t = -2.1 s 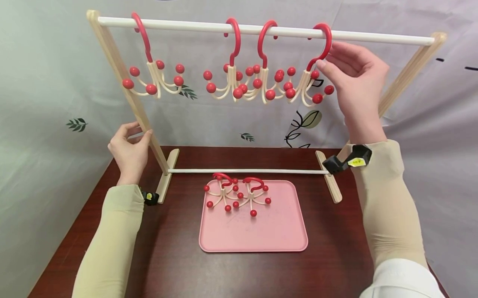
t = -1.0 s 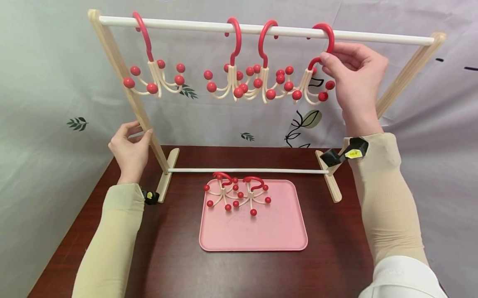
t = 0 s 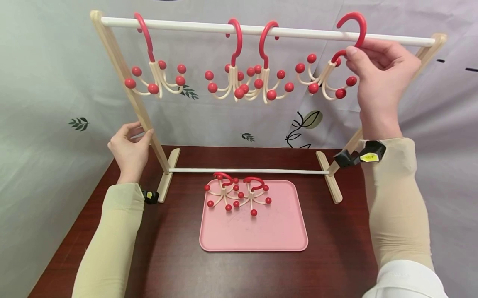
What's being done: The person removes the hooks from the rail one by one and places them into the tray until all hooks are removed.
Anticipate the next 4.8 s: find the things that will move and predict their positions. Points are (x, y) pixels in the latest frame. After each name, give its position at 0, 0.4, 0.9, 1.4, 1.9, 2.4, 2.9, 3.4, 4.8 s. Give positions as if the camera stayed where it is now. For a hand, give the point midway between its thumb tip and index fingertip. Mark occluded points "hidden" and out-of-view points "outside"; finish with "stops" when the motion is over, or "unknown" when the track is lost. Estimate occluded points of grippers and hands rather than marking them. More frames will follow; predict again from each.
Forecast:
red and cream multi-prong hook: (329, 69) (341, 69) (340, 85) (325, 110) (304, 142) (292, 167) (287, 182) (282, 191) (278, 195)
right hand: (353, 39) (370, 40) (373, 60) (352, 92) (319, 130) (302, 157) (295, 171) (290, 181) (287, 187)

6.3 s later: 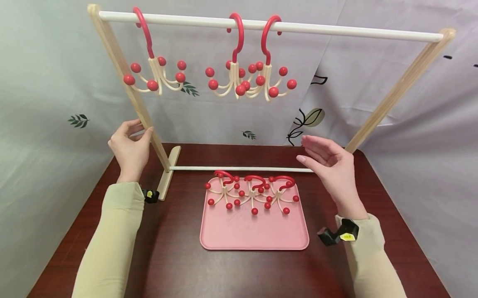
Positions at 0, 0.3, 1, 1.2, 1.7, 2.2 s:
right hand: (302, 148) (299, 137) (285, 83) (280, 68) (268, 51) (262, 49)

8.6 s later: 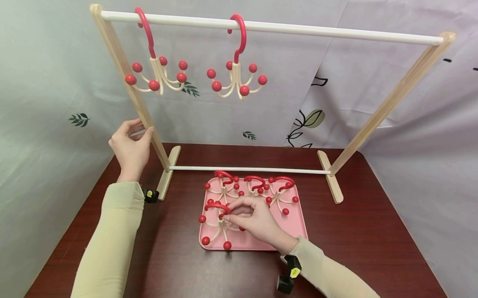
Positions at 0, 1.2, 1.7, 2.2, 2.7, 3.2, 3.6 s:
right hand: (222, 216) (226, 208) (243, 174) (260, 129) (262, 103) (257, 68) (240, 45)

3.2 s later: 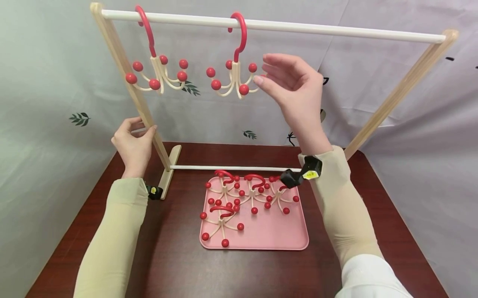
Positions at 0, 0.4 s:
right hand: (258, 66) (241, 43)

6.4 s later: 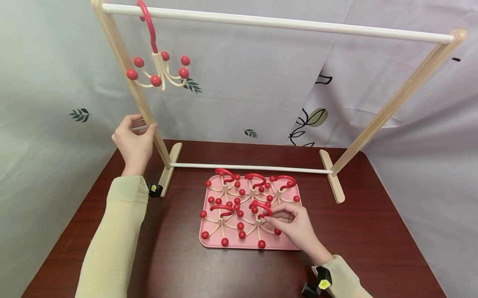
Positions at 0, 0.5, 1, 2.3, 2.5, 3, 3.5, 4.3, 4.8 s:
right hand: (265, 218) (267, 220) (270, 211) (257, 163) (251, 162) (238, 153) (222, 131) (194, 87) (172, 61)

